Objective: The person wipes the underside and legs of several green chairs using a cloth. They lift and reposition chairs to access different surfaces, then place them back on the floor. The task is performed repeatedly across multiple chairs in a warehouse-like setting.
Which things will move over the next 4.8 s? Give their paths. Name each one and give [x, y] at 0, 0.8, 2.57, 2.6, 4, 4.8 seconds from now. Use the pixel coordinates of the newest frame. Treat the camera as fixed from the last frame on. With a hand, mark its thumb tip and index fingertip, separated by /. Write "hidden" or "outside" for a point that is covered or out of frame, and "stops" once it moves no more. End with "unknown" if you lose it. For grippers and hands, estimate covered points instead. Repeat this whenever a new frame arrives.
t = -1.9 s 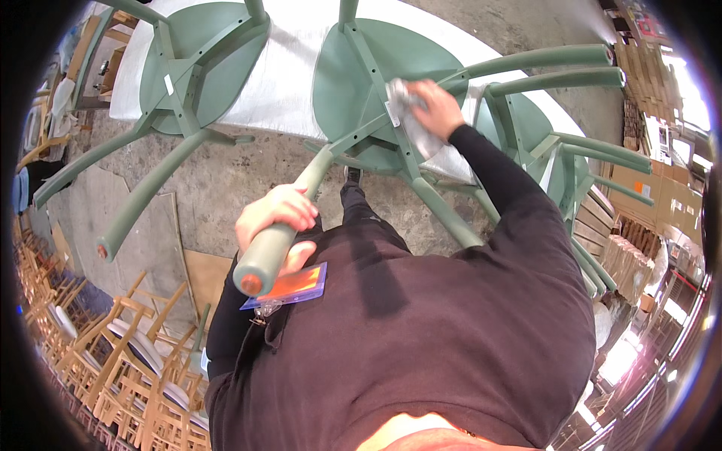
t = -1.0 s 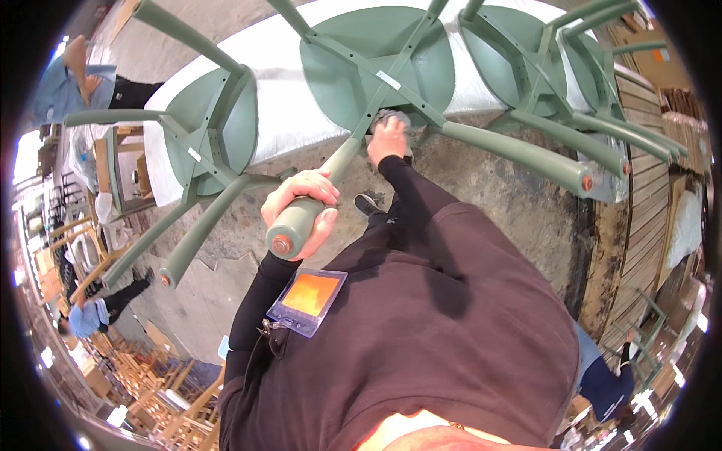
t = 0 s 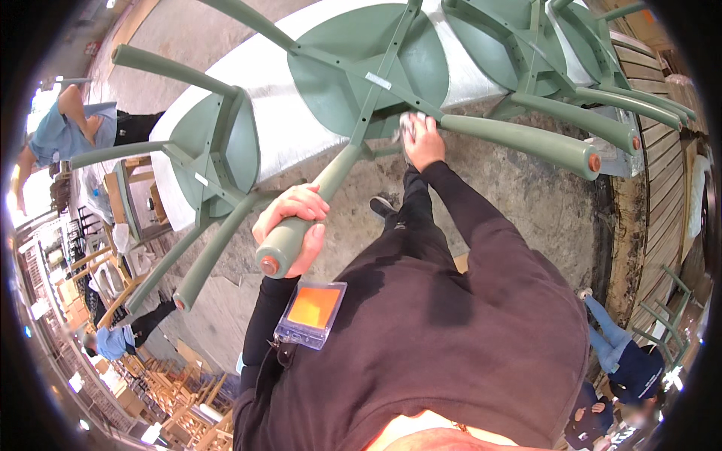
grey wiping cloth: [408, 130] [314, 171] [378, 99] [370, 92] [332, 79] [324, 40]
green wooden chair: [369, 73] [363, 74] [302, 56] [302, 54] [329, 39] [342, 38]
left hand: [323, 226]/[310, 215] [321, 222]/[294, 181] [341, 226]/[323, 200] [342, 226]/[322, 199] [333, 225]/[317, 197] [328, 222]/[307, 196]
right hand: [405, 129]/[411, 113] [320, 168]/[308, 173] [402, 102]/[381, 85] [390, 96]/[370, 79] [330, 102]/[331, 97] [325, 42]/[321, 35]

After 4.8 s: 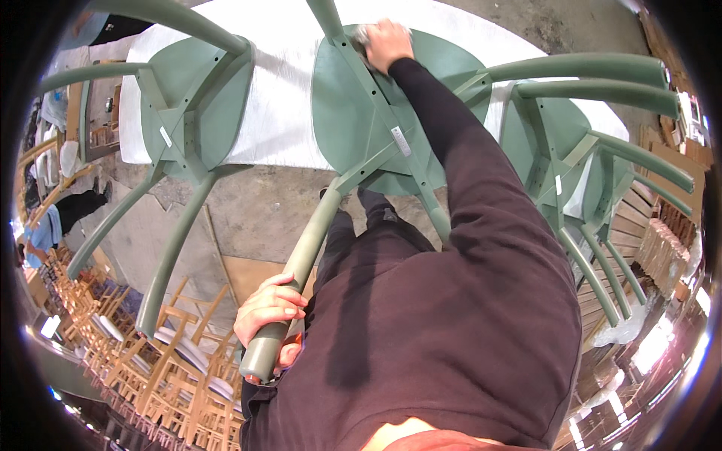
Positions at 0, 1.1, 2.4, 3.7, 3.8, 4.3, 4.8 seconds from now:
grey wiping cloth: [367, 41] [347, 24] [425, 144] [376, 128] [375, 127] [383, 160] [392, 181]
green wooden chair: [397, 113] [419, 115] [452, 129] [355, 245] [364, 263] [389, 310] [427, 332]
left hand: [308, 350]/[291, 311] [301, 358]/[285, 310] [293, 355]/[275, 309] [303, 334]/[298, 306] [305, 330]/[303, 305] [298, 304]/[302, 304] [299, 307]/[301, 307]
right hand: [367, 43]/[367, 32] [337, 20]/[346, 26] [417, 166]/[425, 146] [402, 151]/[394, 128] [385, 148]/[381, 126] [362, 180]/[374, 171] [349, 180]/[357, 172]

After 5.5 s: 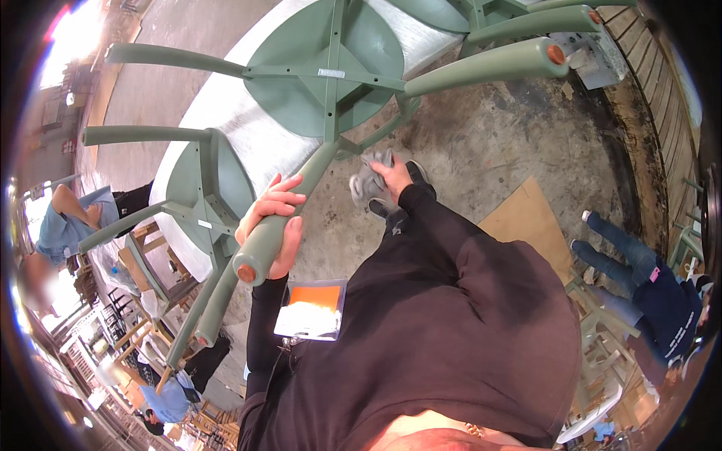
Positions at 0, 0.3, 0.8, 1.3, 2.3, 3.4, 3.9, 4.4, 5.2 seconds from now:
grey wiping cloth: [371, 180] [345, 158] [344, 178] [362, 175] [380, 199] [415, 133] [403, 28] stops
left hand: [297, 218]/[290, 210] [295, 229]/[281, 214] [290, 227]/[273, 222] [298, 230]/[282, 219] outside [423, 149]/[403, 126] [365, 10]/[358, 6] [509, 133]/[500, 142] [567, 48]/[557, 65]
right hand: [370, 163]/[375, 151] [331, 155]/[353, 138] [334, 176]/[337, 153] [353, 158]/[350, 138] [365, 196]/[374, 184] [519, 167]/[482, 140] [592, 143]/[591, 139] [612, 138]/[609, 150] outside

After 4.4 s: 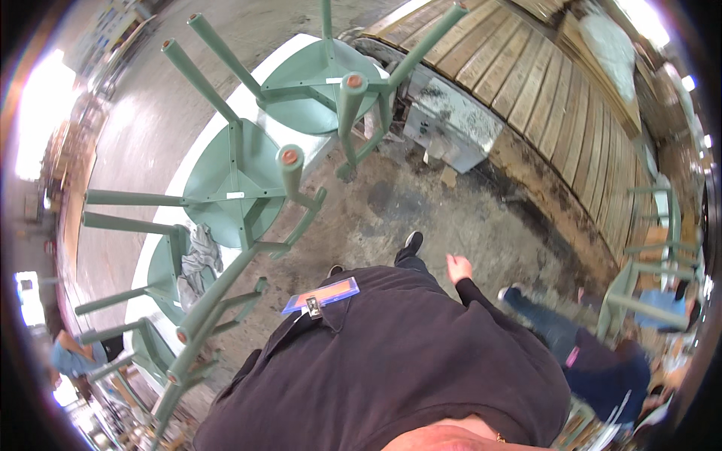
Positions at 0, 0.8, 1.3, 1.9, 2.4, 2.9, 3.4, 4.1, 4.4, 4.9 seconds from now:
green wooden chair: [319, 87] [310, 85] [306, 53] outside [598, 67] [600, 96] [608, 84] stops
left hand: [292, 324]/[290, 330] [358, 185]/[362, 201] [342, 148]/[341, 155] outside [656, 79]/[655, 69] [659, 111]/[657, 106] [522, 62]/[520, 62] [430, 267]/[431, 268] [371, 269]/[377, 266] [207, 339]/[232, 310]
right hand: [445, 253]/[449, 264] [322, 82]/[329, 79] outside [577, 25]/[574, 27] [599, 129]/[596, 113] [594, 147]/[589, 128] [531, 181]/[535, 187] [406, 148]/[410, 146] [356, 163]/[354, 164] [274, 179]/[295, 199]

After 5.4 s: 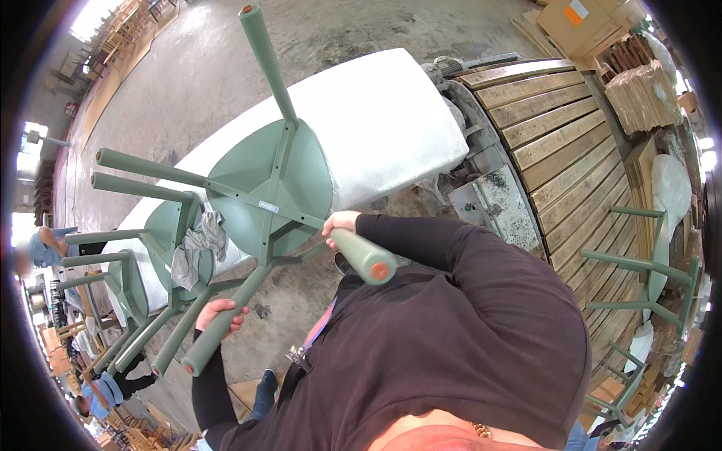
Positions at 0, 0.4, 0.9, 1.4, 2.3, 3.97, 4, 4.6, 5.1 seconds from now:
grey wiping cloth: [199, 246] [199, 246] [199, 246] [199, 246] [199, 246] [211, 329] [211, 329] [294, 289] [330, 262]
green wooden chair: [178, 242] [178, 242] [178, 242] [178, 242] [178, 242] [177, 266] [175, 269] [226, 226] [266, 193]
green wooden chair: [271, 192] [353, 148] [400, 128] [378, 134] stops
left hand: [229, 299]/[242, 302] [329, 268]/[337, 269] [395, 213]/[399, 222] [347, 282]/[347, 278] [296, 340]/[297, 345] [148, 346]/[161, 345] [150, 348]/[163, 347] [186, 328]/[201, 329] [218, 297]/[236, 296]
right hand: [320, 233]/[320, 234] [426, 192]/[425, 195] [466, 163]/[462, 175] [469, 216]/[472, 204] [224, 222]/[222, 204] [199, 308]/[201, 311] [202, 308]/[204, 310] [280, 252]/[278, 257] [322, 225]/[319, 231]

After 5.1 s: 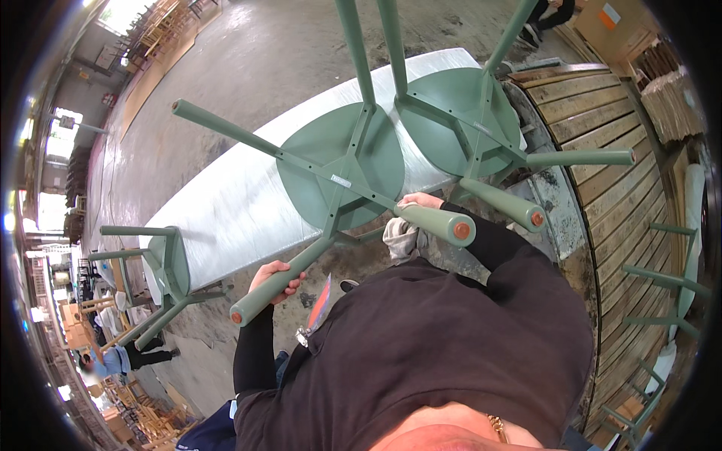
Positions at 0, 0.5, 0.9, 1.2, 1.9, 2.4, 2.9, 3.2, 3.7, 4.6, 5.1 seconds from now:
grey wiping cloth: [404, 238] [395, 234] [329, 286] [320, 308] [371, 322] [372, 341] [365, 296] [316, 304] [204, 318] [191, 323] [253, 281]
green wooden chair: [168, 266] [168, 266] [168, 266] [168, 266] [168, 266] [168, 266] [168, 266] [168, 266] [168, 266] [157, 282] [215, 240]
left hand: [285, 264]/[303, 266] [287, 273]/[306, 269] [351, 291]/[350, 273] [314, 280]/[328, 276] [369, 307]/[371, 299] [362, 356]/[370, 343] [340, 402]/[345, 403] [263, 369]/[279, 376] [133, 345]/[140, 350] [114, 347]/[113, 349] [143, 312]/[140, 316]
right hand: [397, 202]/[394, 208] [400, 205]/[391, 210] [336, 267]/[325, 264] [339, 307]/[332, 297] [395, 333]/[378, 296] [380, 338]/[376, 318] [365, 307]/[368, 285] [304, 305]/[307, 294] [191, 306]/[194, 312] [187, 304]/[185, 309] [241, 254]/[238, 266]

